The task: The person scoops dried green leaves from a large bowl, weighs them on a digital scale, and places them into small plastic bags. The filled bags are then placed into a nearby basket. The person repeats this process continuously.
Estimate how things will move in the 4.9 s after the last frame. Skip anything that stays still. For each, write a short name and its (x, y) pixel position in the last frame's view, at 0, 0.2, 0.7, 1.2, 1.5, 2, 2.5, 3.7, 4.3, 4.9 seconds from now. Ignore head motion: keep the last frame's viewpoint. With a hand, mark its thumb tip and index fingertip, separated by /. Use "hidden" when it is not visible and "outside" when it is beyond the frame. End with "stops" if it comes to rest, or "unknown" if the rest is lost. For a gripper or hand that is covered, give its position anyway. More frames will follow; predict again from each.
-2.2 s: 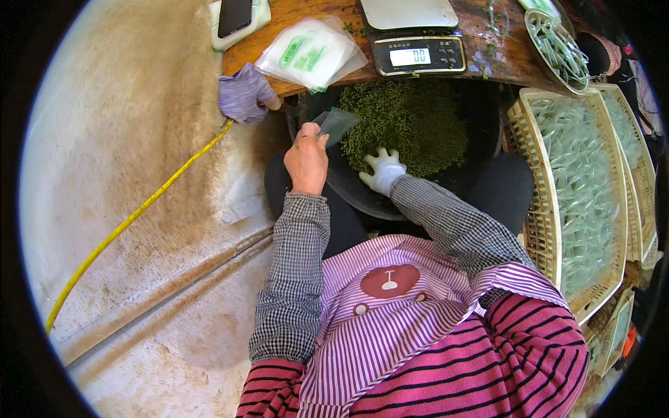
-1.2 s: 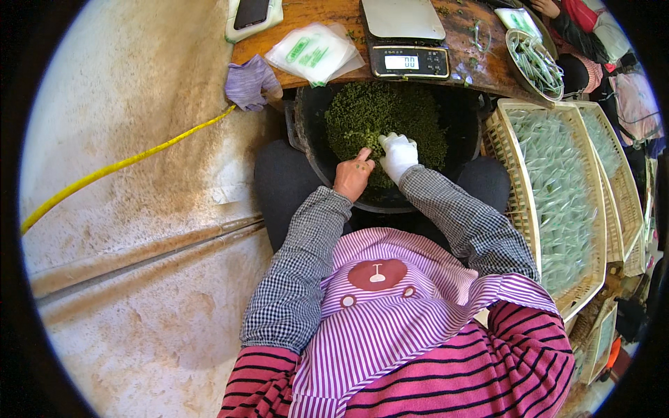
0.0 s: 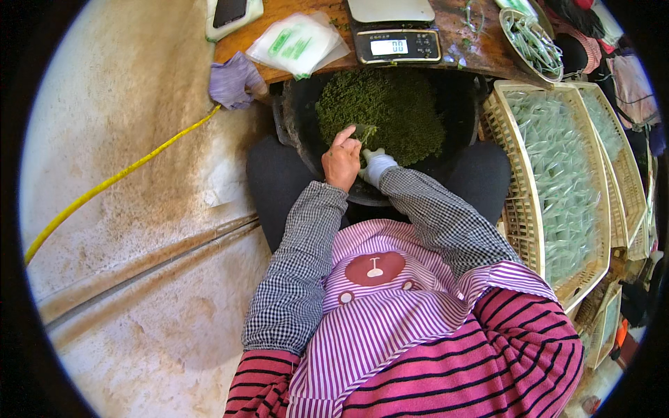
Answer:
small clear plastic bag: (362, 139) (368, 144) (372, 139) (377, 156) (361, 134) (363, 139) (378, 141) (395, 4) stops
left hand: (358, 147)/(357, 145) (361, 149)/(361, 147) (362, 158)/(367, 155) (369, 163)/(368, 163) (358, 149)/(358, 148) (354, 151)/(359, 146) (370, 154)/(373, 150) (375, 125)/(364, 102) (381, 174)/(382, 151) (381, 68)/(377, 66)
right hand: (357, 178)/(366, 155) (377, 151)/(382, 136) (374, 138)/(379, 121) (396, 163)/(379, 153) (375, 159)/(376, 151) (381, 133)/(374, 125) (385, 123)/(383, 107) (379, 97)/(385, 87) (386, 159)/(389, 141) (415, 141)/(418, 137)

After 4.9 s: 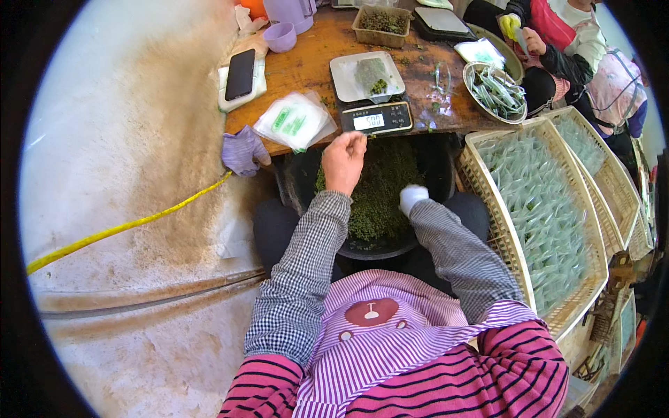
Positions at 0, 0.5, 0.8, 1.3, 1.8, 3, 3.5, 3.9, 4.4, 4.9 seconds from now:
left hand: (362, 140)/(359, 138) (374, 96)/(379, 105) (377, 101)/(382, 106) (378, 105)/(382, 107) (374, 192)/(377, 190) (374, 192)/(378, 199) (377, 199)/(376, 194) (382, 199)/(371, 172) (378, 169)/(380, 168) (365, 183)/(369, 188)
right hand: (401, 200)/(404, 197) (399, 187)/(400, 187) (412, 163)/(410, 162) (377, 88)/(380, 83) (389, 214)/(392, 211) (402, 193)/(404, 172) (405, 187)/(405, 186) (411, 175)/(407, 178) (400, 171)/(398, 170) (375, 95)/(377, 82)

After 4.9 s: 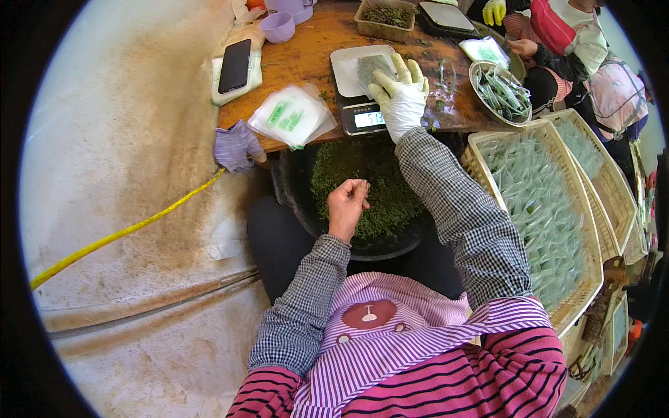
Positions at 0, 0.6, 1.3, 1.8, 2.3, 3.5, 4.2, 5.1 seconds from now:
small clear plastic bag: (371, 70) (371, 70) (371, 70) (371, 70) (371, 70) (411, 192) (520, 248) hidden
left hand: (364, 182)/(368, 187) (371, 198)/(378, 197) (359, 187)/(361, 179) (380, 89)/(381, 83) (364, 148)/(364, 133) (405, 191)/(409, 190) (528, 236)/(535, 238) (467, 242)/(470, 239)
right hand: (376, 90)/(379, 77) (387, 203)/(386, 182) (404, 126)/(407, 108) (425, 151)/(428, 136) (400, 126)/(406, 119) (413, 222)/(407, 205) (526, 265)/(548, 243) (539, 300)/(539, 296)

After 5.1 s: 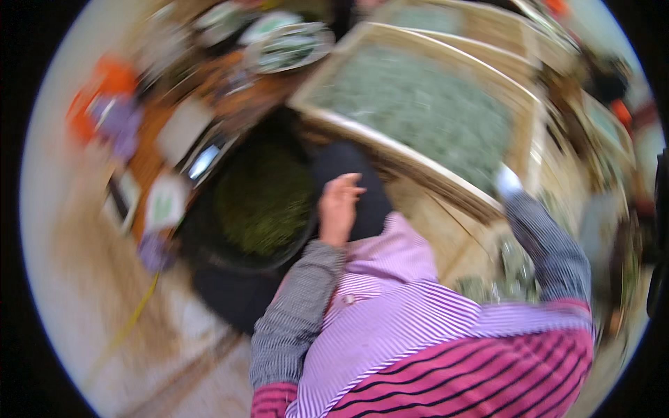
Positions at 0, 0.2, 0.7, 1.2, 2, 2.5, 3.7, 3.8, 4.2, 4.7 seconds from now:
small clear plastic bag: hidden hidden (168, 192) (162, 203) (249, 253) (260, 224) (279, 229) (278, 228) (269, 226) (263, 220)
left hand: (349, 182)/(355, 176) (275, 175)/(274, 170) (182, 187)/(178, 191) (177, 197)/(176, 200) (232, 253)/(230, 260) (256, 236)/(256, 235) (272, 236)/(271, 227) (274, 236)/(272, 225) (263, 237)/(263, 235) (256, 233)/(257, 236)
right hand: (492, 171)/(491, 167) (504, 175)/(496, 180) (393, 135)/(393, 106) (229, 196)/(223, 185) (265, 237)/(270, 214) (267, 203)/(269, 199) (275, 217)/(272, 205) (279, 223)/(278, 215) (274, 211)/(279, 202) (282, 224)/(281, 212)

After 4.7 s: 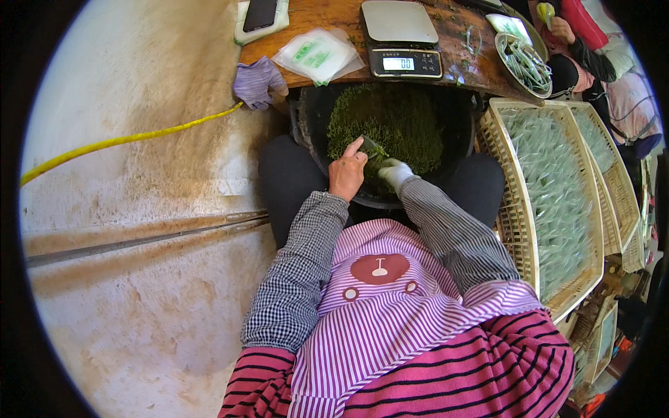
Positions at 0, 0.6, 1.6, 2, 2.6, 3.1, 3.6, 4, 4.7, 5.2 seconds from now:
small clear plastic bag: (371, 154) (372, 159) (372, 160) (372, 160) (377, 165) (388, 120) (401, 33) stops
left hand: (360, 159)/(359, 163) (363, 169)/(367, 163) (358, 165)/(358, 169) (357, 173)/(362, 168) (361, 173)/(363, 173) (383, 177)/(382, 163) (373, 158)/(371, 150) (390, 78)/(390, 78) (401, 53)/(405, 54) (400, 54)/(412, 55)
right hand: (379, 170)/(382, 159) (387, 160)/(380, 136) (370, 168)/(372, 165) (382, 158)/(377, 135) (400, 152)/(394, 138) (408, 110)/(406, 94) (442, 47)/(440, 41) (427, 105)/(421, 97) (421, 51)/(423, 42) (413, 63)/(414, 54)

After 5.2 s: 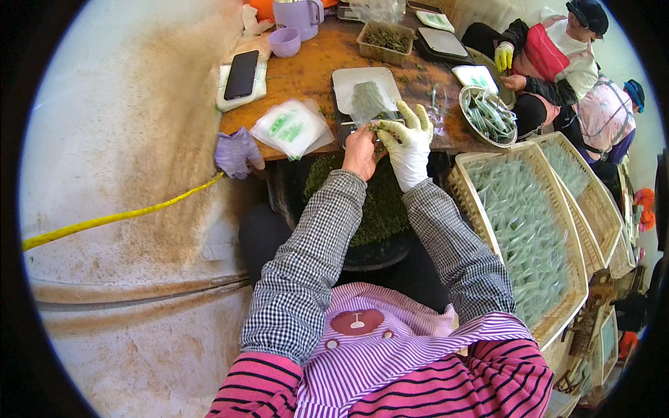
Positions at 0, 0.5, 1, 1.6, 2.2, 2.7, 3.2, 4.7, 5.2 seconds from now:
green leafy sprig: hidden hidden hidden hidden hidden (393, 178) (377, 125) hidden hidden
left hand: (370, 123)/(382, 123) (373, 122)/(386, 121) (370, 159)/(378, 160) (347, 234)/(351, 233) (341, 232)/(343, 230) (359, 185)/(362, 182) (367, 121)/(374, 122) (367, 125)/(373, 127) (359, 217)/(361, 217)
right hand: (381, 134)/(383, 125) (382, 126)/(386, 111) (399, 151)/(395, 139) (376, 235)/(377, 233) (373, 217)/(379, 213) (394, 192)/(397, 187) (383, 125)/(391, 122) (378, 124)/(368, 107) (384, 235)/(384, 230)

